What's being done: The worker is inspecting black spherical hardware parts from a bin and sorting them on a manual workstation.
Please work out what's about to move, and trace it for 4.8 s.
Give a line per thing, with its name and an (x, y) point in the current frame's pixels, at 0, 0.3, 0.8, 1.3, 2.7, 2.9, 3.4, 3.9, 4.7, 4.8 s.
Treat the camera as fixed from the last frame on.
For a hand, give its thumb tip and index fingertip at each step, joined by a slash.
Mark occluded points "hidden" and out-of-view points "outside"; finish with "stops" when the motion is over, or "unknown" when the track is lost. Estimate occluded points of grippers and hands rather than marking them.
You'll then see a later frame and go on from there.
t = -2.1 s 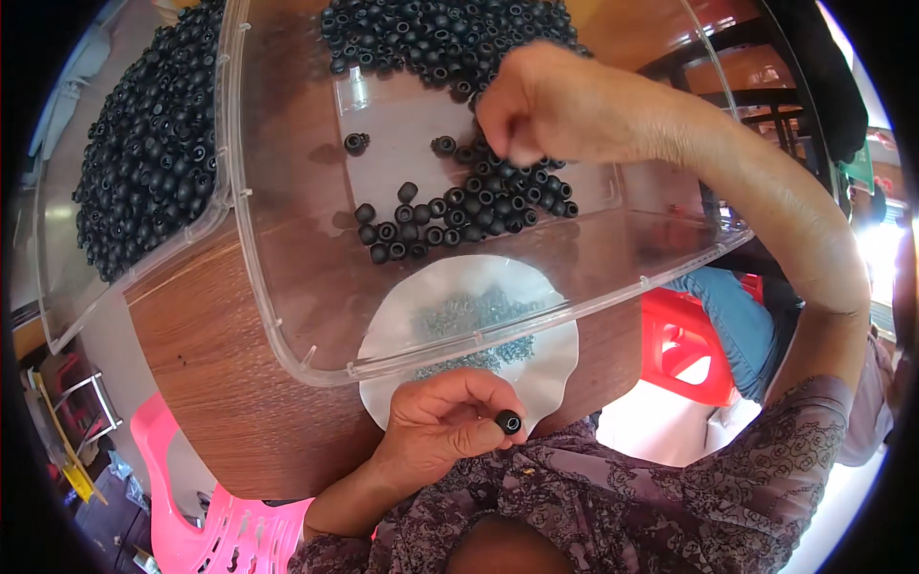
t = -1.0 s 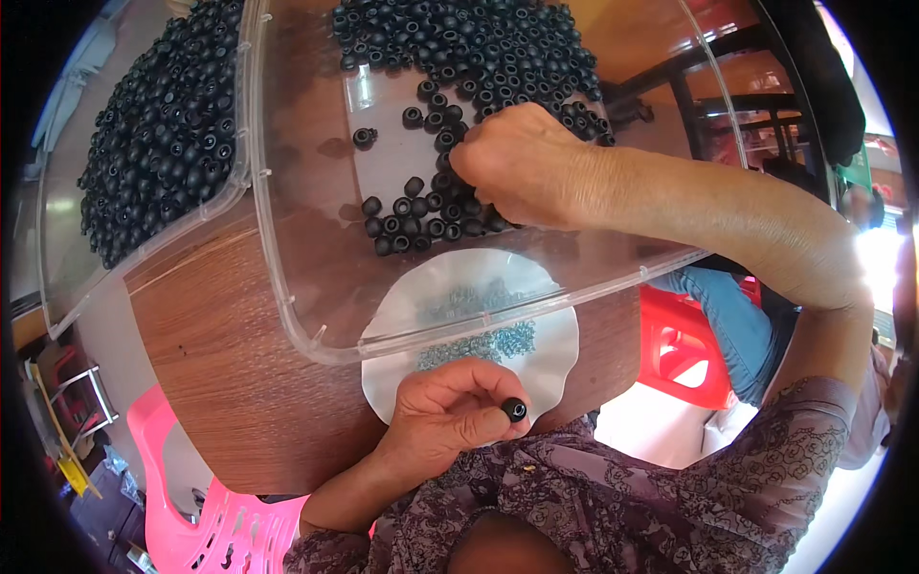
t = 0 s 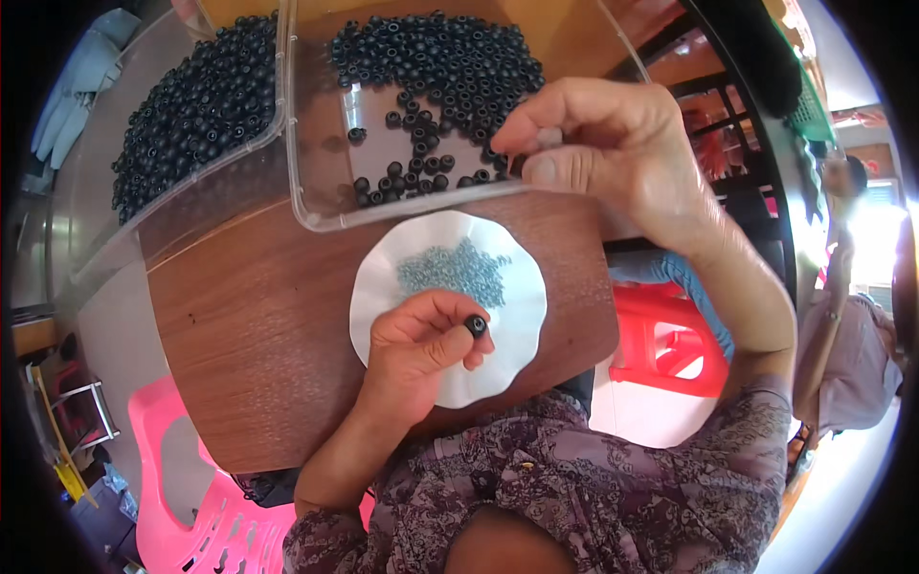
black spherical bead shell: (475, 326) (476, 341) (492, 363) (493, 362) (499, 371) (503, 371) stops
small black insert cap: (517, 165) (538, 321) (525, 347) (524, 351) (517, 365) (515, 367) hidden hidden hidden hidden
left hand: (471, 332)/(478, 318) (470, 347)/(477, 324) (482, 372)/(494, 349) (482, 369)/(494, 349) (494, 379)/(497, 356) (498, 377)/(502, 355) (499, 371)/(503, 352) (496, 367)/(505, 353) (486, 372)/(493, 360) (486, 374)/(495, 362)
right hand: (530, 176)/(514, 156) (547, 320)/(540, 309) (532, 353)/(523, 327) (529, 359)/(524, 340) (522, 373)/(525, 353) (519, 373)/(524, 354) (518, 371)/(516, 359) (507, 374)/(515, 348) (506, 367)/(518, 352) (506, 373)/(519, 355)

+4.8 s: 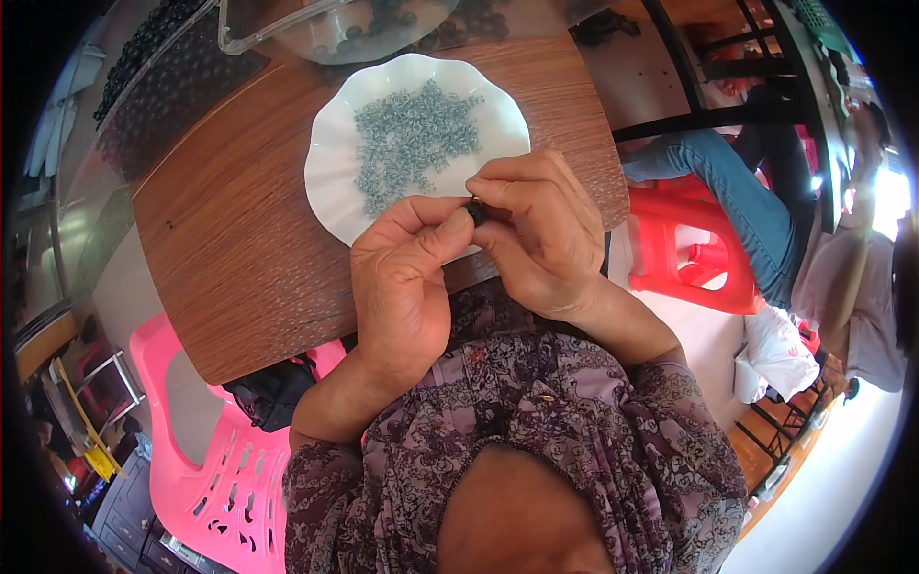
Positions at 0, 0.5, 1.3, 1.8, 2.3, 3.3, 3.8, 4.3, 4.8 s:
tiny translucent blue ring: hidden hidden hidden hidden hidden (475, 103) (468, 154) (470, 162) (476, 154)
left hand: (449, 215)/(462, 205) (444, 211)/(461, 208) (460, 215)/(468, 217) (434, 207)/(455, 199) (452, 229)/(457, 216) (131, 61)/(106, 41) outside outside (379, 1)/(385, 3)
right hand: (481, 223)/(484, 185) (465, 227)/(473, 185) (461, 244)/(479, 203) (457, 227)/(482, 186) (467, 228)/(470, 202) (498, 106)/(490, 92) (478, 163)/(479, 141) stops

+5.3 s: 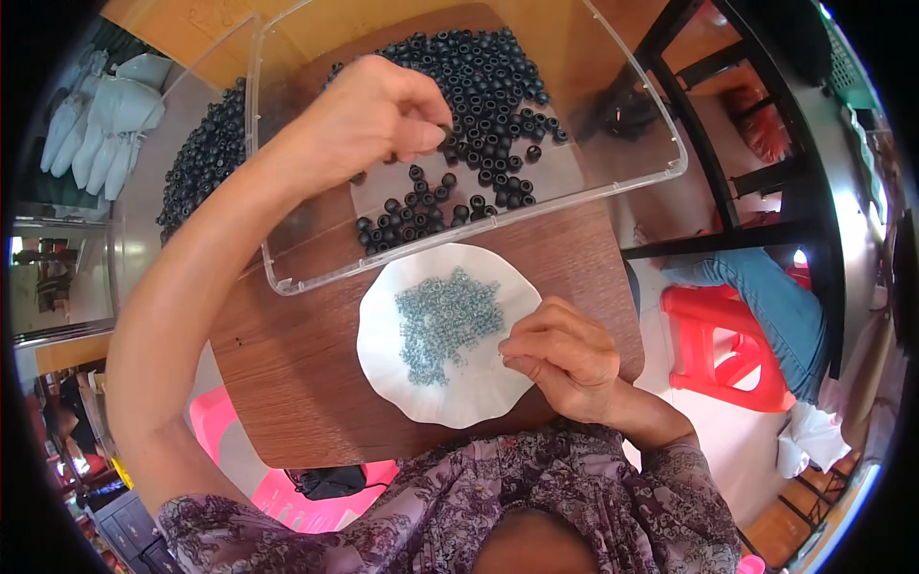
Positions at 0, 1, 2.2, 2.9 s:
black spherical bead shell: (445, 133) (452, 409) (466, 396) (463, 343)
left hand: (428, 142)/(434, 137) (450, 424)/(455, 390) (464, 409)/(461, 378) (447, 349)/(465, 324)
right hand: (508, 360)/(511, 348) (484, 421)/(478, 420) (490, 406)/(484, 406) (506, 356)/(484, 342)

